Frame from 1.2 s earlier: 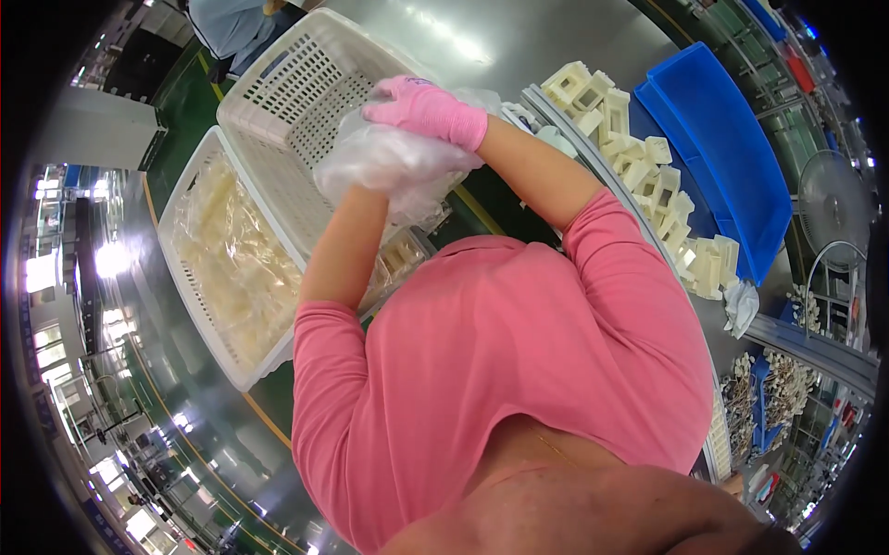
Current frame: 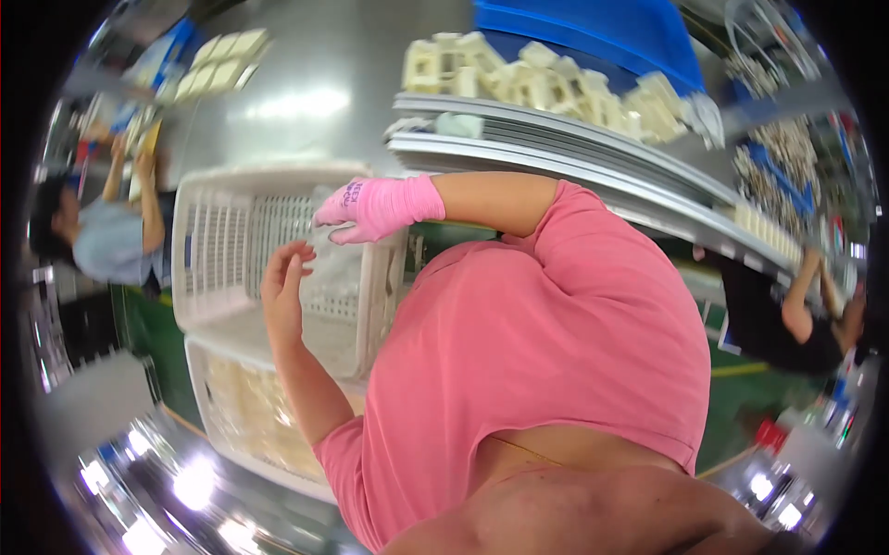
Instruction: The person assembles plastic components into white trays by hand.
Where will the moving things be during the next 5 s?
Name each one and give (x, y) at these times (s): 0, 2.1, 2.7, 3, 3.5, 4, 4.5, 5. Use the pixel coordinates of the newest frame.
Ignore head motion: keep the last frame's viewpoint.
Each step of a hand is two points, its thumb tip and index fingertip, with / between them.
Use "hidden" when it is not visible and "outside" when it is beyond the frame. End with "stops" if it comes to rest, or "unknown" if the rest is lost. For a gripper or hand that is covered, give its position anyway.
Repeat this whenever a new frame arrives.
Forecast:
clear plastic crate liner: (264, 412) (264, 412) (264, 412) (292, 407) (303, 453) (310, 457) (310, 422) (309, 414)
left hand: (296, 255)/(302, 241) (396, 437)/(376, 431) (388, 434)/(365, 427) (338, 430)/(319, 426) (308, 511)/(310, 510) (368, 483)/(363, 481) (382, 495)/(378, 494) (385, 491)/(386, 490)
right hand: (341, 239)/(327, 220) (345, 370)/(316, 337) (353, 369)/(325, 337) (352, 377)/(324, 348) (342, 427)/(310, 433) (354, 448)/(349, 445) (401, 358)/(383, 356) (432, 376)/(432, 361)

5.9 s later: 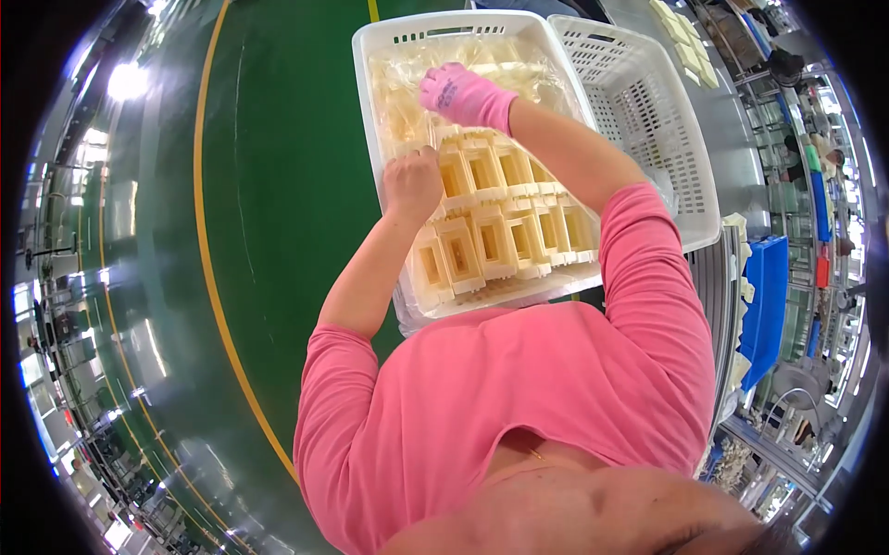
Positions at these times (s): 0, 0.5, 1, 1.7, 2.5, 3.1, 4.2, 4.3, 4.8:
clear plastic crate liner: (465, 139) (475, 141) (469, 136) (460, 139) (448, 133) (480, 126) (463, 124) stops
left hand: (434, 163)/(429, 165) (440, 160)/(435, 164) (448, 164)/(440, 171) (448, 164)/(440, 175) (456, 194)/(453, 199) (459, 102)/(474, 77) (417, 81)/(424, 82) (424, 81)/(431, 85) (438, 85)/(435, 97)
right hand: (447, 98)/(441, 98) (458, 115)/(440, 98) (451, 98)/(438, 95) (445, 81)/(439, 79) (455, 4)/(460, 3) (449, 23)/(441, 20) (411, 77)/(403, 64) (411, 71)/(409, 63) (418, 31)/(425, 34)

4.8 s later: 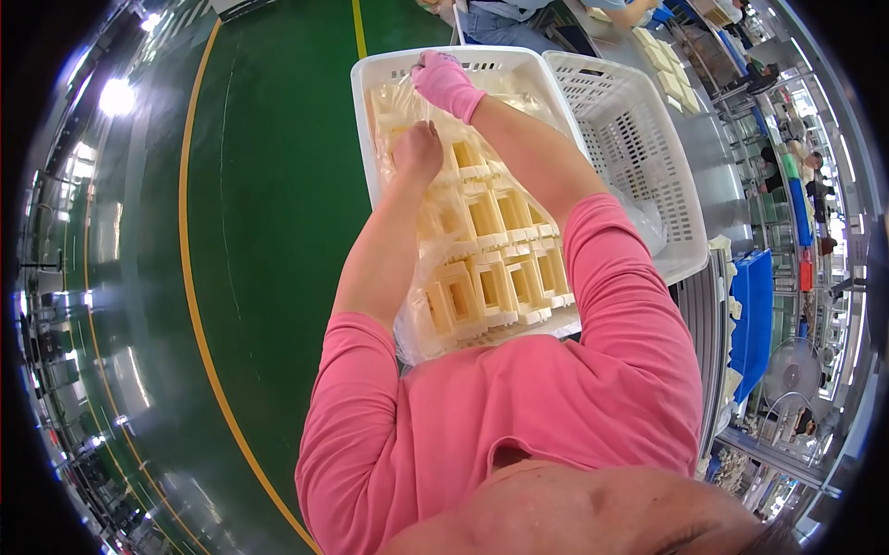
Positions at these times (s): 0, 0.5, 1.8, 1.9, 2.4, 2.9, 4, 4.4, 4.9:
clear plastic crate liner: (461, 164) (459, 169) (468, 177) (467, 177) (460, 187) (462, 198) (445, 194) (445, 194) (452, 204)
left hand: (432, 122)/(428, 135) (435, 133)/(432, 142) (414, 118)/(414, 111) (403, 121)/(405, 115) (311, 120)/(306, 110) (381, 126)/(384, 90) (356, 105)/(352, 104) (351, 93)/(349, 94) (384, 115)/(376, 84)
right hand: (413, 66)/(420, 69) (433, 84)/(435, 78) (430, 88)/(425, 80) (430, 107)/(430, 83) (499, 182)/(501, 153) (432, 173)/(445, 122) (456, 50)/(452, 47) (409, 54)/(409, 8) (376, 71)/(379, 69)

